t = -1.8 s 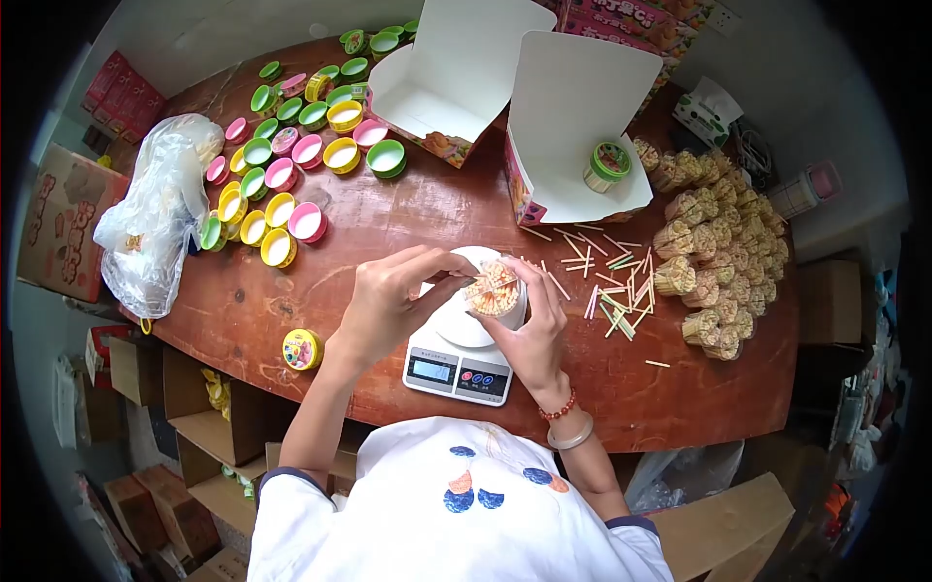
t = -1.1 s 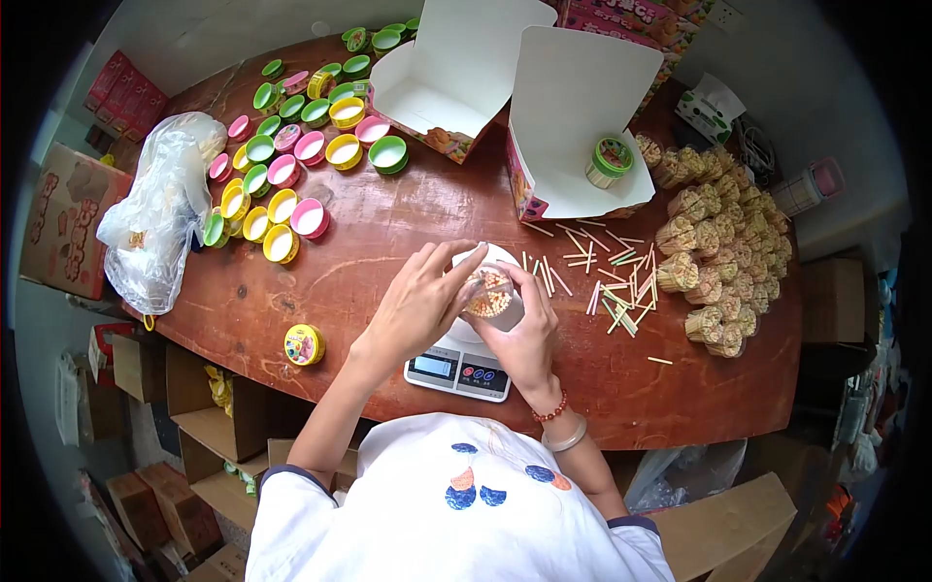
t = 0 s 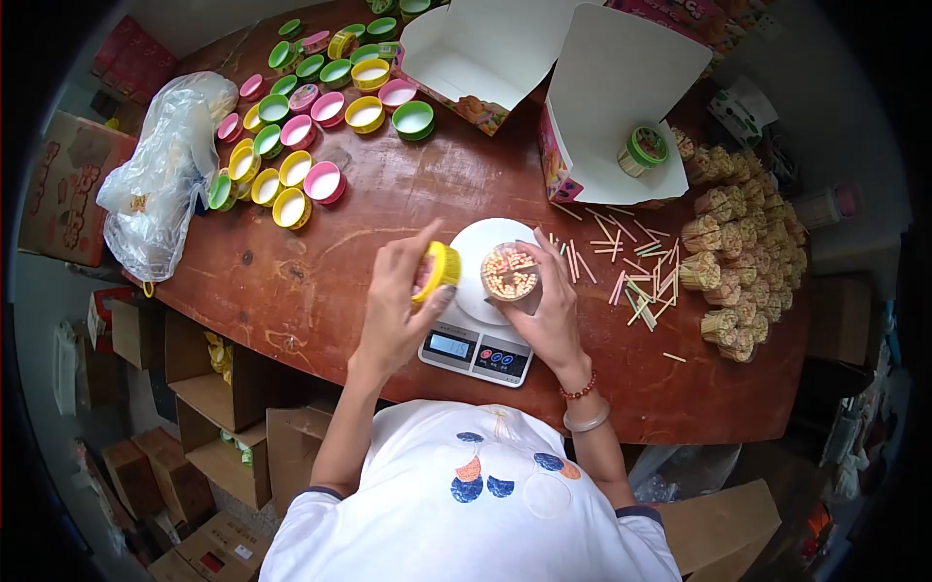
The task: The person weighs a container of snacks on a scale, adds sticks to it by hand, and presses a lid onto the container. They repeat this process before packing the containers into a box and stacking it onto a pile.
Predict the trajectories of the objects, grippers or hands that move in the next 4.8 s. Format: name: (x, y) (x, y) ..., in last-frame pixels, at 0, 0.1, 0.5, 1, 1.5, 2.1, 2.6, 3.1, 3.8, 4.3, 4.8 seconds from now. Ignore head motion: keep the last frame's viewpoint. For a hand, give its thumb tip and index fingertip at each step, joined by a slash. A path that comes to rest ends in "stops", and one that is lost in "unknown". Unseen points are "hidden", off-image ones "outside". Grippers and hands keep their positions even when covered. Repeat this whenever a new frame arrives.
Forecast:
clear cup of snack sticks: (510, 274) (514, 293) (540, 299) (581, 310) (617, 317) (623, 299) (629, 316) (621, 320) (630, 319) (615, 147) (607, 150)
yellow lid: (437, 274) (490, 273) (517, 277) (584, 289) (623, 300) (629, 275) (649, 303) (631, 306) (639, 309) (621, 137) (614, 134)
left hand: (451, 287)/(436, 227) (499, 301)/(499, 225) (526, 289)/(517, 236) (575, 304)/(578, 254) (616, 314)/(612, 260) (623, 267)/(614, 251) (647, 308)/(642, 267) (634, 317)/(632, 272) (642, 323)/(654, 280) (622, 158)/(626, 118) (534, 110)/(524, 74)
right hand: (493, 300)/(521, 244) (488, 307)/(510, 250) (510, 313)/(551, 267) (616, 287)/(552, 288) (653, 287)/(605, 296) (658, 302)/(637, 271) (665, 302)/(634, 288) (654, 305)/(622, 282) (674, 328)/(646, 301) (718, 354)/(728, 355) (726, 340)/(752, 345)

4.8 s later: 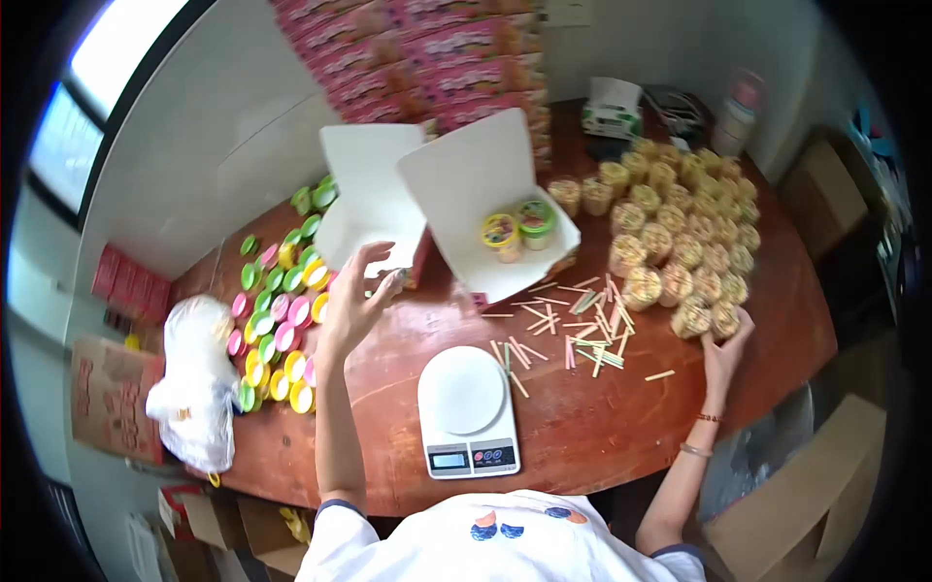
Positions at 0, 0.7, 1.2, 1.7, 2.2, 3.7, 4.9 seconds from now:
clear cup of snack sticks: (724, 319) (469, 382) (469, 380) (469, 380) (469, 380) (460, 387) (454, 389)
yellow lid: (322, 307) (328, 320) (369, 408) stops
small bunch of snack sticks: hidden hidden (587, 343) (585, 345) (549, 334) (430, 386) hidden
left hand: (398, 275)/(385, 248) (342, 323)/(313, 307) (386, 419)/(357, 392) (380, 418)/(348, 388) (549, 369)/(541, 331) (415, 397)/(413, 383) (419, 384)/(407, 346)
right hand: (706, 325)/(734, 309) (466, 403)/(494, 347) (588, 349)/(594, 341) (588, 347)/(593, 341) (568, 334)/(570, 323) (453, 407)/(461, 362) (449, 411)/(464, 366)

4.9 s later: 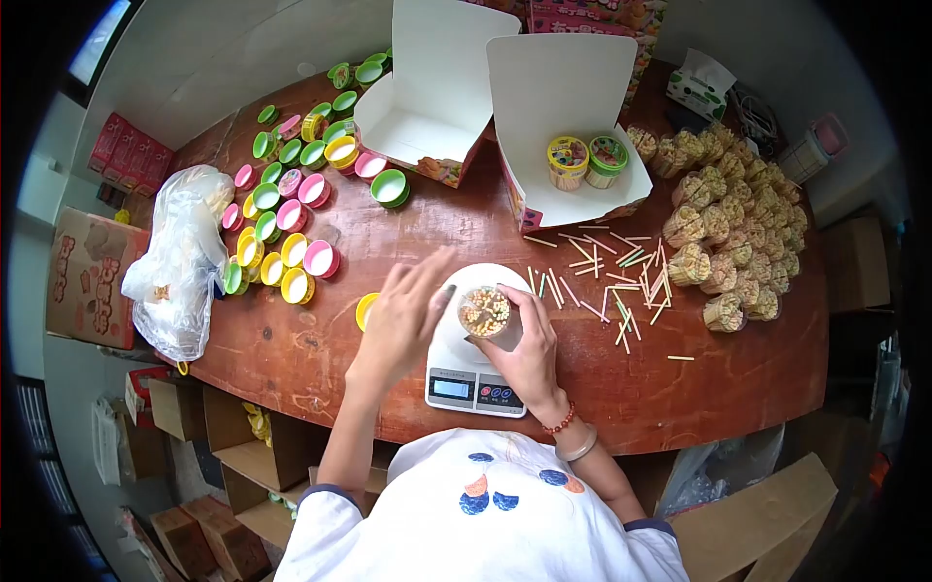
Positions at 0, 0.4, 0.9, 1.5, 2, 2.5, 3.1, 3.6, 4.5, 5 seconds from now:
clear cup of snack sticks: (485, 313) (484, 311) (484, 311) (484, 311) (484, 311) (484, 311) (484, 311) (498, 313) (498, 313) (523, 326)
yellow lid: (368, 310) (371, 324) (383, 317) (355, 312) (331, 319) (330, 324) (352, 312) (345, 312) (444, 306) (493, 306)
snack stick: hidden hidden hidden (543, 326) (489, 320) hidden hidden hidden hidden hidden
left hand: (451, 298)/(448, 250) (390, 339)/(360, 304) (401, 338)/(360, 275) (367, 323)/(339, 278) (335, 329)/(313, 288) (332, 331)/(317, 296) (361, 323)/(335, 280) (349, 323)/(327, 280) (449, 334)/(427, 270) (501, 310)/(491, 274)
right hand: (472, 336)/(504, 289) (567, 316)/(589, 286) (534, 322)/(555, 286) (546, 336)/(556, 327) (512, 324)/(511, 314) (562, 310)/(561, 285) (472, 339)/(492, 281) (500, 334)/(531, 282) (527, 338)/(546, 282) (500, 345)/(522, 314)

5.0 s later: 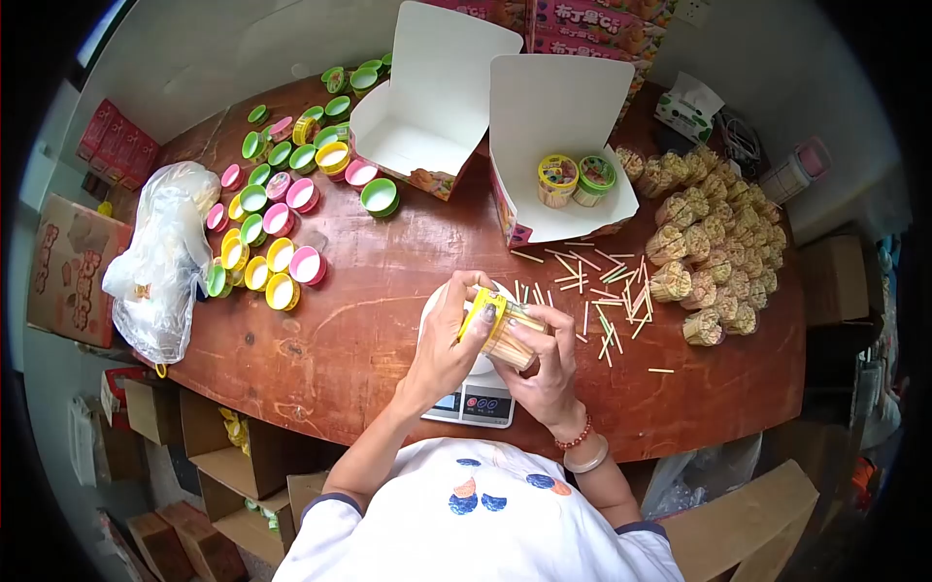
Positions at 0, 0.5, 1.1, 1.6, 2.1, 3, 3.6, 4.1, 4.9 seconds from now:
clear cup of snack sticks: (513, 339) (545, 346) (583, 370) (582, 230) (582, 217) (571, 217) stops
yellow lid: (482, 319) (517, 330) (579, 373) (576, 217) (585, 203) stops
clear cup of snack sticks: (702, 327) (702, 327) (702, 327) (702, 327) (565, 328) (479, 320) stops
pink lid: (307, 265) (307, 265) (307, 265) (307, 265) (307, 265) (339, 303) (349, 323) stops
small bunch of snack sticks: hidden hidden hidden hidden hidden hidden (596, 314) (604, 302) (506, 299)
pink snack stick: hidden hidden hidden hidden hidden hidden hidden (584, 311) (469, 303)
left hand: (494, 323)/(484, 287) (538, 338)/(533, 298) (609, 398)/(625, 353) (608, 253)/(602, 206) (577, 202)/(570, 160) (356, 316)/(331, 286) (453, 365)/(451, 334) (566, 341)/(571, 327) (459, 312)/(461, 294)
right hand: (489, 357)/(516, 327) (586, 314)/(522, 323) (602, 341)/(571, 340) (693, 332)/(730, 335) (546, 345)/(591, 306) (599, 324)/(608, 318) (602, 322)/(602, 316) (607, 303)/(609, 291) (512, 302)/(511, 293)

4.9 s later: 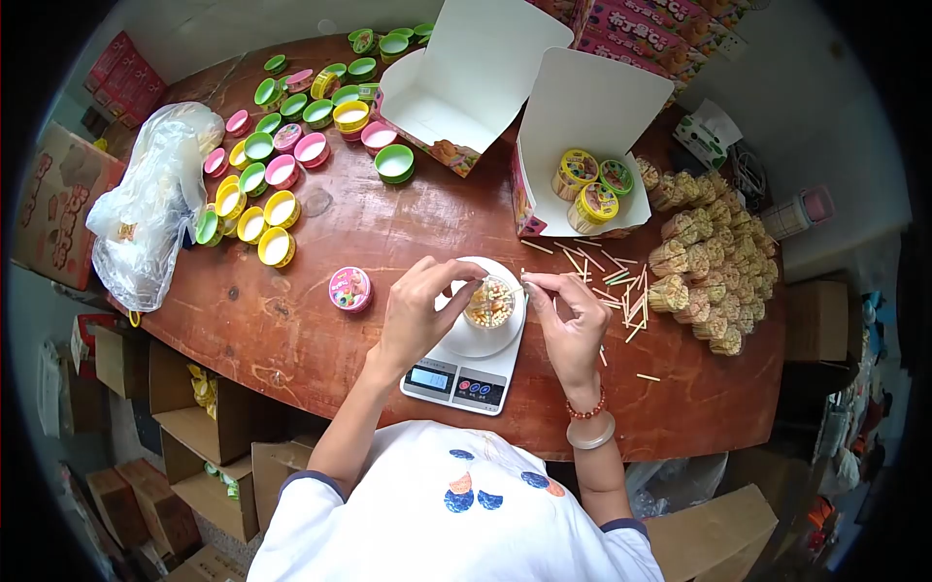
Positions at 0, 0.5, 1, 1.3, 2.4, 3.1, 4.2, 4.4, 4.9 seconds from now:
clear cup of snack sticks: (488, 303) (488, 303) (488, 303) (488, 303) (488, 303) (488, 303) (485, 311) (495, 306) (519, 328)
pink lid: (349, 288) (349, 288) (349, 288) (349, 288) (358, 290) (382, 282) (428, 280) (458, 279) (482, 311)
small bunch of snack sticks: (524, 284) (541, 300) (584, 333) (583, 318) (606, 327) (599, 330) hidden hidden hidden
left hand: (472, 290)/(478, 272) (499, 335)/(511, 320) (429, 309)/(441, 291) (450, 308)/(466, 291) (380, 297)/(366, 255) (398, 303)/(370, 254) (446, 307)/(428, 239) (468, 306)/(462, 240) (495, 317)/(485, 272)
right hand: (529, 288)/(530, 278) (544, 317)/(550, 299) (592, 341)/(598, 342) (584, 331)/(589, 329) (612, 331)/(611, 329) (590, 326)/(597, 317) (463, 329)/(497, 277) (471, 329)/(504, 270) (493, 349)/(526, 303)

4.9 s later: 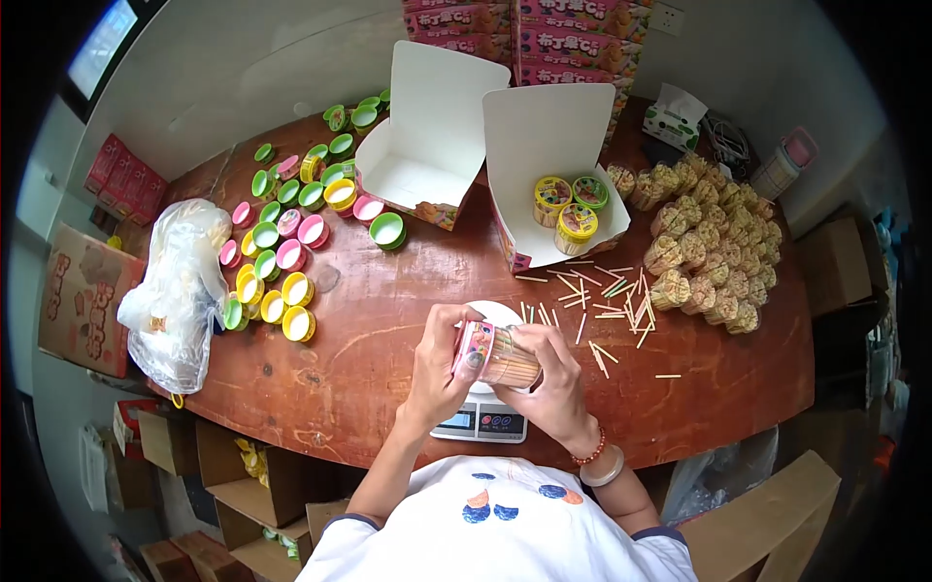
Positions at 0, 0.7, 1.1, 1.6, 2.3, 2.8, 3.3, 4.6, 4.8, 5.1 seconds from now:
clear cup of snack sticks: (511, 359) (537, 358) (556, 368) (567, 358) (581, 357) (526, 218) (512, 215) stops
pink lid: (472, 351) (500, 346) (537, 356) (545, 336) (590, 353) (527, 203) (509, 199) stops
clear cup of snack sticks: (741, 317) (741, 317) (741, 317) (741, 317) (741, 317) (745, 320) (566, 339) (479, 352) stops
pink lid: (313, 230) (313, 230) (313, 230) (313, 230) (313, 230) (313, 230) (313, 230) (345, 370) (357, 368) (370, 370)
left hand: (485, 354)/(471, 316) (509, 350)/(499, 316) (548, 356)/(531, 322) (561, 330)/(548, 313) (602, 361)/(605, 317) (537, 214)/(529, 183) (328, 257)/(305, 245) (355, 380)/(335, 350) (368, 377)/(349, 342) (382, 382)/(366, 342)
right hand: (495, 382)/(512, 336) (544, 389)/(548, 334) (565, 365)/(535, 361) (578, 373)/(600, 331) (612, 344)/(587, 349) (734, 325)/(774, 312) (563, 361)/(587, 315) (531, 353)/(539, 323) (517, 356)/(520, 326) (579, 345)/(583, 331)

